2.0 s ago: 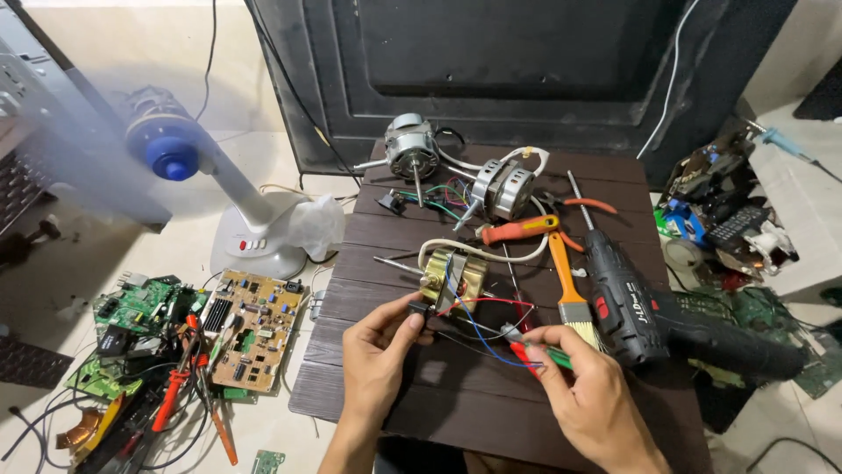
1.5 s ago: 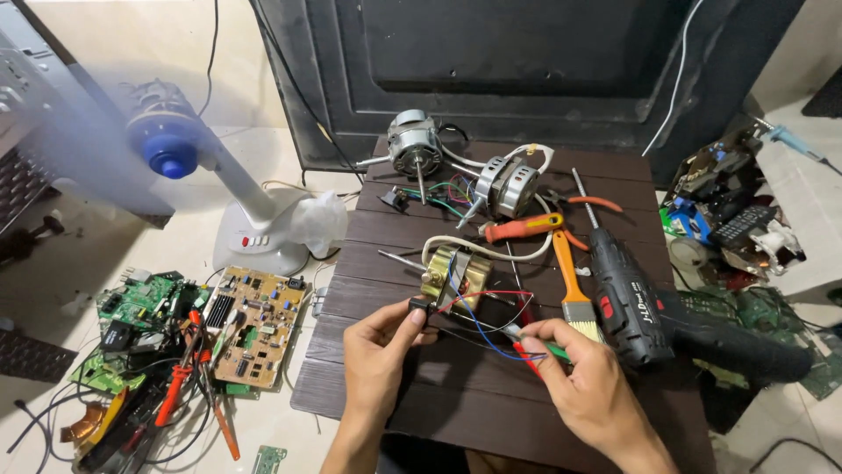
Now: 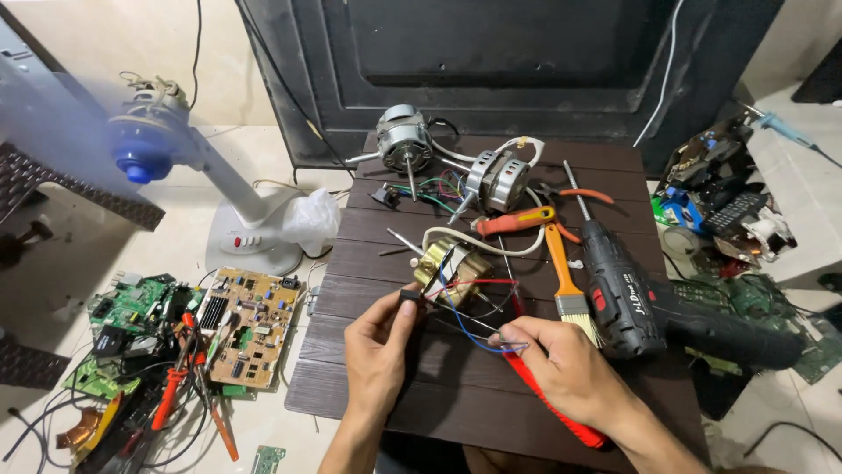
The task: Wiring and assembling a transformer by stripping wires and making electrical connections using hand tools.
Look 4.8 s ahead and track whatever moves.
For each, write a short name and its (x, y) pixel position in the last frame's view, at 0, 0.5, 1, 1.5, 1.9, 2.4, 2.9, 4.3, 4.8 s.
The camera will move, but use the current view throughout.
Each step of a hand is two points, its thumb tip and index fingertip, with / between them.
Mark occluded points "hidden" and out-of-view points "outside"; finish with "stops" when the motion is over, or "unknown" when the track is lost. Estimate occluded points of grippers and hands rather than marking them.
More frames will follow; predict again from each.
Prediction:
green-handled screwdriver: (497, 333) (481, 330) (476, 329) (506, 336) (494, 339) (514, 332) (517, 326) (517, 333) (517, 336)
left hand: (412, 309)/(417, 286) (429, 301)/(429, 295) (431, 300)/(423, 302) (431, 304)/(426, 298) (414, 300)/(423, 294) stops
right hand: (515, 337)/(496, 346) (491, 338)/(474, 344) (499, 359)/(493, 353) (521, 338)/(506, 330) (508, 369)/(496, 353) (521, 341)/(519, 333) (527, 341)/(525, 328) (538, 346)/(523, 333) (529, 348)/(516, 330)

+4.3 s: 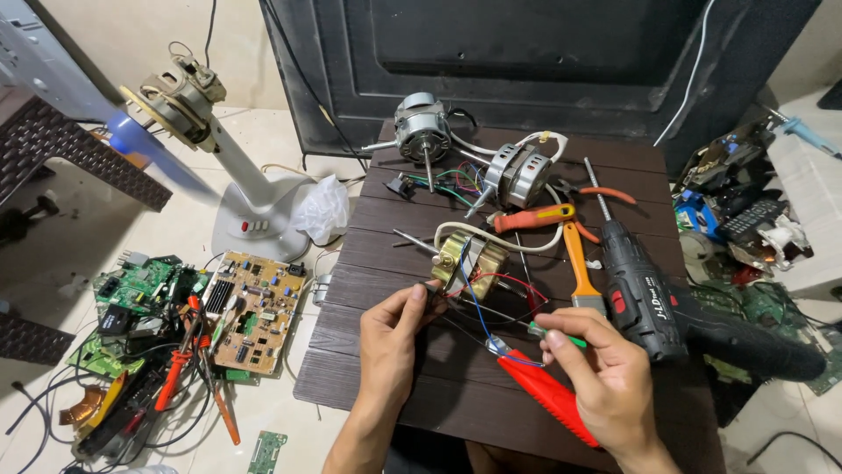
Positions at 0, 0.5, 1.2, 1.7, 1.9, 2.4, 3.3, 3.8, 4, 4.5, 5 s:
green-handled screwdriver: (533, 328) (531, 331) (531, 331) (529, 333) (529, 332) (528, 334) (547, 323) stops
small black capacitor: (432, 300) (434, 301) (436, 301) (436, 300) (437, 300) (434, 300) (441, 305) (436, 305) (432, 308) (424, 322) hidden
left hand: (423, 291)/(438, 284) (423, 293)/(439, 285) (428, 295)/(442, 287) (427, 296)/(440, 287) (427, 296)/(441, 288) (425, 297)/(438, 288) (436, 306)/(450, 296) (432, 307)/(445, 294) (428, 309)/(442, 294) (415, 315)/(429, 299) (439, 289)/(450, 312)
right hand: (554, 342)/(539, 328) (543, 343)/(529, 325) (548, 353)/(528, 331) (545, 359)/(534, 321) (559, 347)/(533, 327) (535, 359)/(535, 327) (577, 346)/(567, 326) (568, 350)/(567, 320) (573, 346)/(569, 323) (578, 352)/(568, 324) (577, 342)/(565, 316)

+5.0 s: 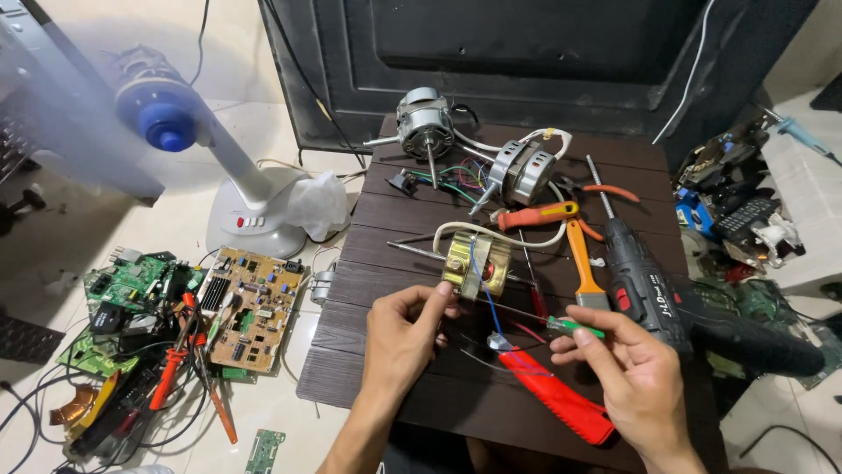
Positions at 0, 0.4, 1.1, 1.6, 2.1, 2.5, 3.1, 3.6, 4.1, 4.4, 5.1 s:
small black capacitor: hidden hidden hidden hidden hidden hidden hidden hidden (427, 325) (418, 317) (434, 295)
left hand: (444, 288)/(455, 311) (452, 293)/(454, 304) (451, 293)/(456, 307) (454, 292)/(457, 308) (451, 293)/(454, 306) (450, 292)/(452, 306) (448, 293)/(452, 306) (438, 296)/(445, 308) (424, 314)/(421, 298) (418, 331)/(414, 286) (426, 305)/(429, 283)
right hand: (581, 341)/(569, 314) (587, 332)/(569, 316) (588, 329)/(574, 299) (568, 337)/(560, 311) (561, 342)/(563, 309) (553, 341)/(558, 312) (571, 320)/(549, 319) (550, 341)/(549, 312) stops

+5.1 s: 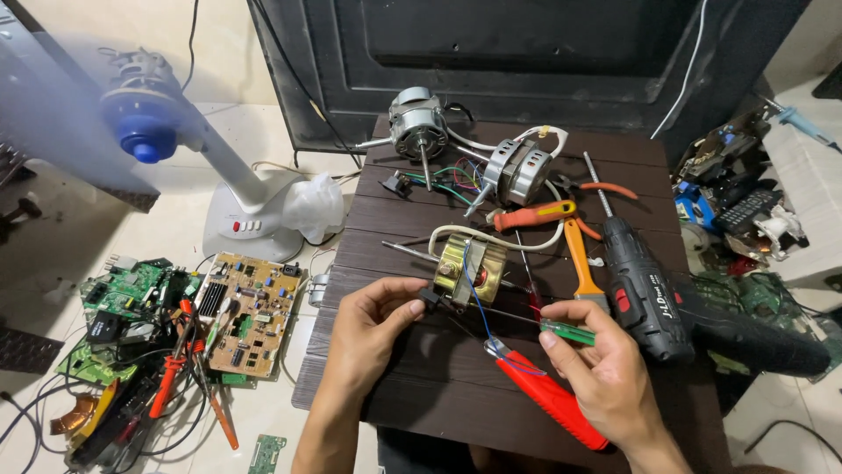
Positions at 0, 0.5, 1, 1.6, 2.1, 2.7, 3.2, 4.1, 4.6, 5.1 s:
left hand: (422, 309)/(425, 286) (429, 311)/(431, 290) (433, 314)/(435, 293) (436, 324)/(431, 290) (467, 322)/(437, 307) (459, 314)/(447, 316) (397, 304)/(397, 286) (413, 311)/(420, 299) (424, 297)/(426, 285) (428, 295)/(427, 293)

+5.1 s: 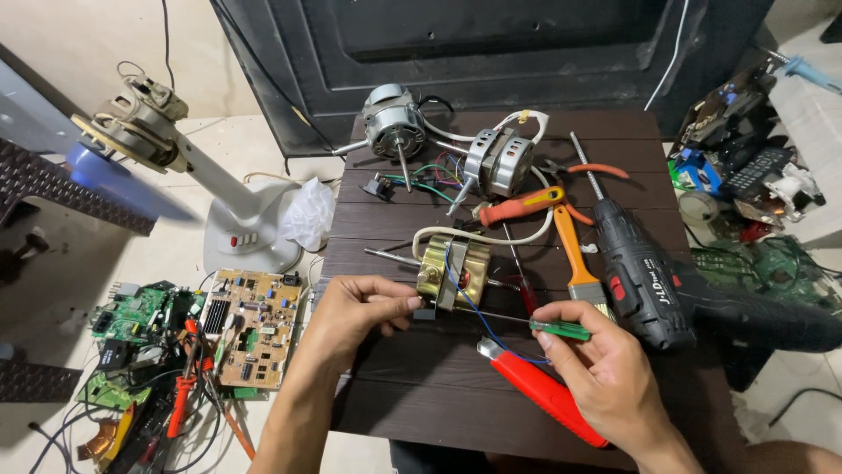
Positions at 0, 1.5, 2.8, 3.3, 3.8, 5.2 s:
left hand: (412, 303)/(412, 301) (419, 302)/(408, 292) (418, 300)/(406, 290) (418, 299)/(405, 288) (420, 299)/(400, 292) (421, 300)/(388, 299)
right hand: (546, 347)/(536, 320) (547, 346)/(537, 321) (546, 346)/(536, 320) (547, 348)/(547, 311) (547, 350)/(540, 325) (557, 343)/(556, 320)

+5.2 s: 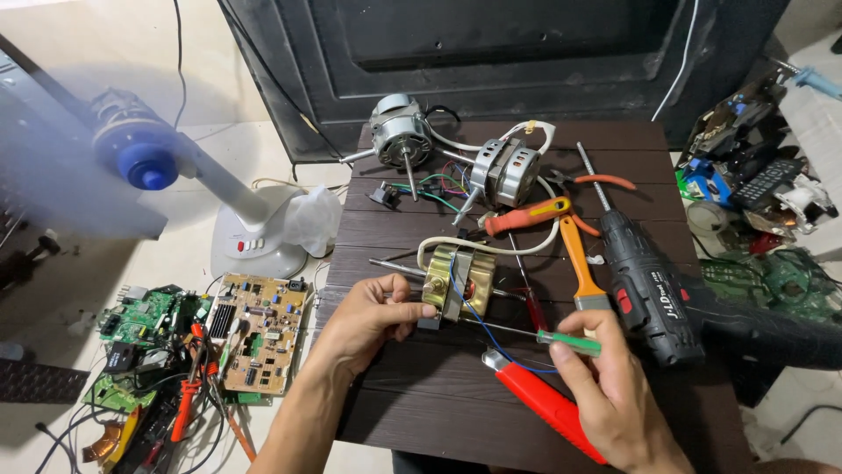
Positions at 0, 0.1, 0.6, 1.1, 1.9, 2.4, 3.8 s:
right hand: (563, 355)/(562, 331) (565, 355)/(563, 339) (563, 349)/(571, 338) (563, 342)/(567, 353) (545, 359)/(540, 341) (545, 342)/(540, 374) (571, 346)/(568, 316)

